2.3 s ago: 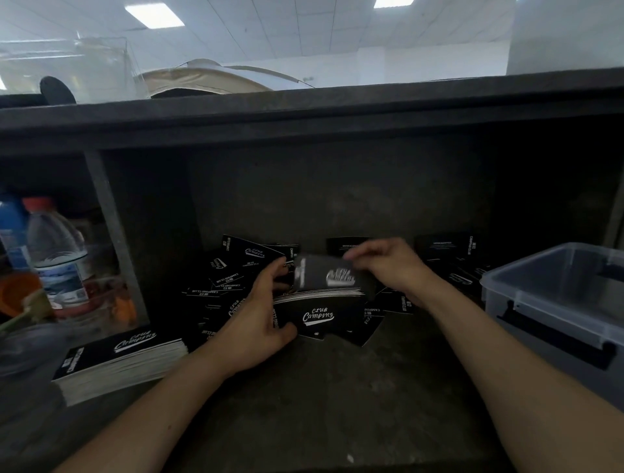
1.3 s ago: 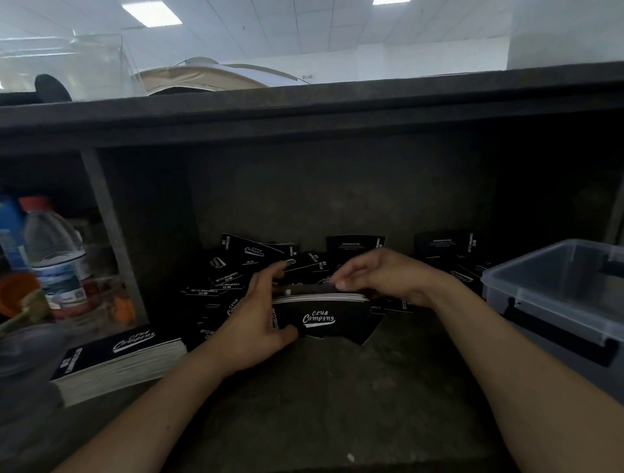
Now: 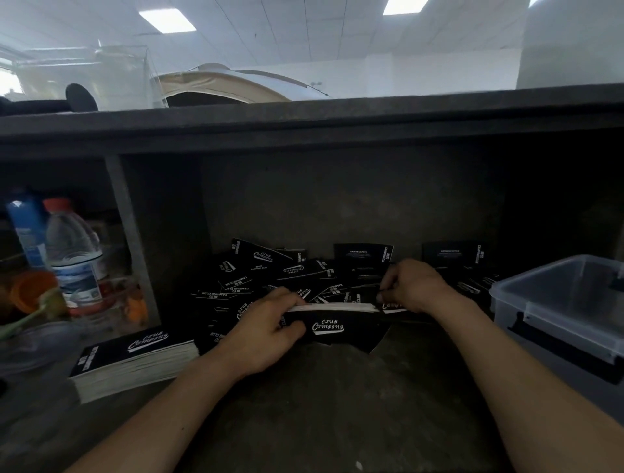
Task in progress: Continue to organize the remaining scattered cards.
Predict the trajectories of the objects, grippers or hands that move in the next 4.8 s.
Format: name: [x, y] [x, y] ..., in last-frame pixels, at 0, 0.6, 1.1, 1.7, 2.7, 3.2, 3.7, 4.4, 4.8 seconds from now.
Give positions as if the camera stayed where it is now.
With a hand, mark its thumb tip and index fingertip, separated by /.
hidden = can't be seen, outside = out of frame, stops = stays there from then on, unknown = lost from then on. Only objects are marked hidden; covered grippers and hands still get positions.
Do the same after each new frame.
black logo card: hidden hidden [369, 280] [377, 249] hidden hidden hidden hidden hidden
black logo card: hidden hidden hidden hidden hidden hidden [398, 258] [324, 292] hidden
left hand: [304, 326]/[313, 320] [303, 327]/[314, 309] [306, 331]/[317, 310] [307, 329]/[314, 315] [309, 333]/[323, 300] [310, 332]/[319, 313] [310, 332]/[317, 313] [309, 333]/[303, 273] [312, 335]/[317, 316]
right hand: [378, 300]/[382, 297] [366, 290]/[353, 273] [358, 278]/[374, 276] [379, 237]/[377, 220] [402, 298]/[408, 294] [381, 311]/[402, 294] [393, 266]/[402, 260] [362, 299]/[358, 295] [380, 288]/[359, 263]

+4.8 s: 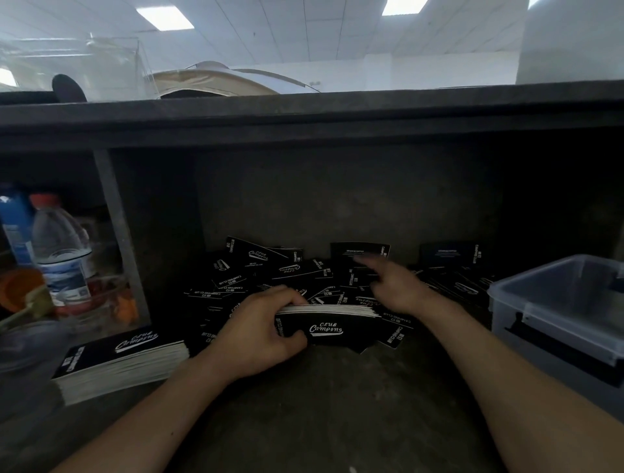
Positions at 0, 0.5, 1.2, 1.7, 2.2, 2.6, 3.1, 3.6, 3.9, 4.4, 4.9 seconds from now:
black logo card: hidden hidden [373, 246] [338, 277] hidden hidden hidden hidden hidden hidden hidden
black logo card: hidden hidden hidden hidden hidden hidden [392, 251] [334, 292] hidden hidden hidden
left hand: [306, 335]/[311, 316] [302, 334]/[306, 320] [305, 335]/[307, 317] [307, 339]/[293, 265] [302, 328]/[314, 304] [300, 325]/[306, 312] [301, 331]/[302, 313] [306, 334]/[308, 286] [305, 334]/[314, 309] [306, 330]/[305, 304] [305, 334]/[310, 309]
right hand: [376, 288]/[355, 263] [349, 300]/[359, 294] [366, 238]/[374, 230] [333, 292]/[340, 280] [397, 288]/[386, 277] [386, 298]/[374, 288] [409, 227]/[414, 214] [352, 278]/[358, 288] [372, 327]/[370, 301] [367, 256]/[368, 230] [363, 311]/[369, 305]

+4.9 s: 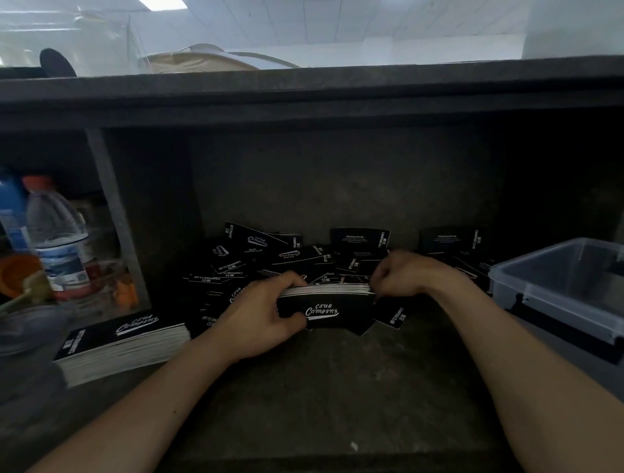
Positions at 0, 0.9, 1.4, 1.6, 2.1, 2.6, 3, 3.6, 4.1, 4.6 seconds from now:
stack of black cards: [324, 306] [321, 305] [320, 306] [310, 307] [313, 304] stops
black logo card: hidden [346, 259] [331, 278] hidden hidden hidden hidden hidden hidden hidden
black logo card: hidden hidden hidden hidden hidden hidden hidden hidden [375, 262] [364, 251]
left hand: [306, 316]/[311, 293] [305, 316]/[302, 287] [303, 317]/[314, 273] [295, 315]/[294, 300] [295, 313]/[294, 299] [299, 316]/[304, 271] [298, 316]/[305, 295] [300, 315]/[305, 295] [299, 316]/[306, 296] [299, 319]/[304, 289]
right hand: [363, 295]/[369, 289] [359, 254]/[359, 244] [370, 282]/[350, 280] [350, 260]/[321, 252] [350, 285]/[333, 272] [345, 266]/[330, 270] [379, 270]/[373, 270] [357, 279]/[359, 267] [380, 241]/[374, 249] [358, 238]/[358, 235]

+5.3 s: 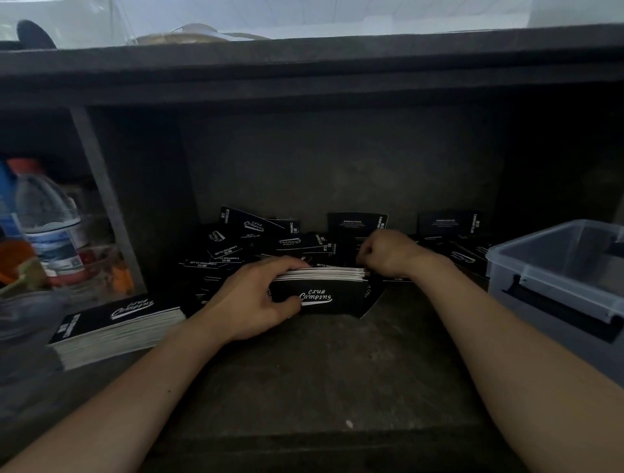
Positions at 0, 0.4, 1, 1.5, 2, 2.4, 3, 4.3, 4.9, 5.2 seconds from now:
black logo card: hidden [361, 247] [352, 214] hidden hidden hidden hidden hidden hidden hidden
black logo card: hidden hidden hidden hidden hidden hidden hidden [347, 226] [334, 248] hidden
left hand: [301, 299]/[311, 264] [302, 298]/[307, 273] [302, 299]/[302, 280] [303, 302]/[299, 242] [302, 299]/[310, 268] [303, 298]/[314, 263] [303, 296]/[304, 274] [304, 297]/[307, 267] [303, 300]/[302, 245] [302, 300]/[308, 272]
right hand: [357, 257]/[356, 262] [362, 255]/[366, 241] [351, 213]/[357, 207] [318, 232]/[315, 259] [362, 248]/[373, 251] [382, 275]/[395, 258] [341, 253]/[332, 254] [373, 217]/[377, 198] [365, 240]/[347, 234] [381, 236]/[357, 240]

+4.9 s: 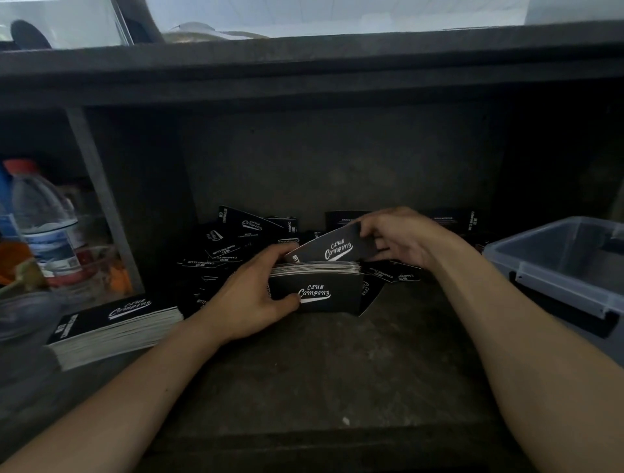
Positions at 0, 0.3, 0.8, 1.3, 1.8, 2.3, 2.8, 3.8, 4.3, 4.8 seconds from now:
black logo card: hidden hidden hidden hidden hidden [384, 213] [338, 234] hidden hidden hidden
left hand: [301, 299]/[300, 244] [300, 298]/[306, 270] [300, 299]/[298, 276] [302, 297]/[299, 275] [300, 298]/[297, 277] [300, 298]/[297, 278] [299, 294]/[293, 273] [292, 294]/[292, 267] [291, 295]/[296, 266] [292, 288]/[299, 251]
right hand: [363, 238]/[345, 232] [379, 234]/[355, 238] [385, 260]/[381, 257] [366, 279]/[390, 250] [370, 251]/[393, 246] [378, 217]/[385, 201] [343, 239]/[347, 202] [389, 292]/[372, 266] [377, 215]/[376, 219] [313, 240]/[306, 255]

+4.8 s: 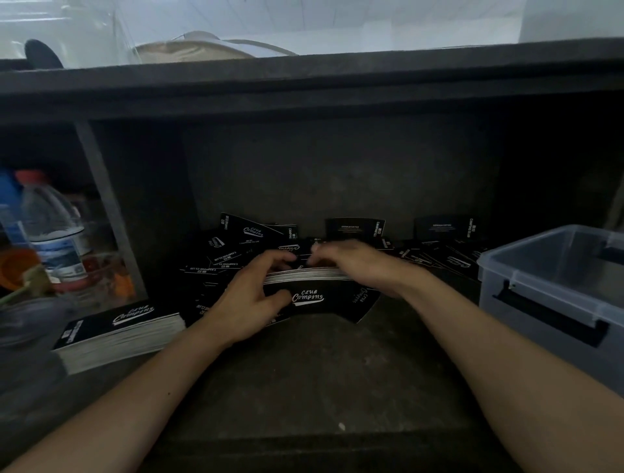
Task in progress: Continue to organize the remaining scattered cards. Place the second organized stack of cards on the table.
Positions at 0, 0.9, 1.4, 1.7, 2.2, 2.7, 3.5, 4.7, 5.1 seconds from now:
stack of black cards: [308, 292] [275, 308] [118, 368] [113, 375] [106, 384] stops
small bunch of black cards: hidden hidden hidden hidden hidden hidden [342, 217] [294, 259] [308, 258]
left hand: [290, 294]/[298, 258] [243, 299]/[244, 284] [79, 378]/[60, 363] [71, 385]/[32, 357] [295, 284]/[282, 261] [315, 273]/[278, 264] [317, 237]/[301, 227] [275, 260]/[291, 240] [322, 257]/[325, 249]
right hand: [311, 248]/[305, 262] [288, 297]/[277, 280] [128, 357]/[164, 322] [137, 340]/[176, 310] [317, 272]/[315, 259] [352, 262]/[353, 251] [344, 226]/[352, 219] [347, 283]/[356, 263] [344, 237]/[344, 252]

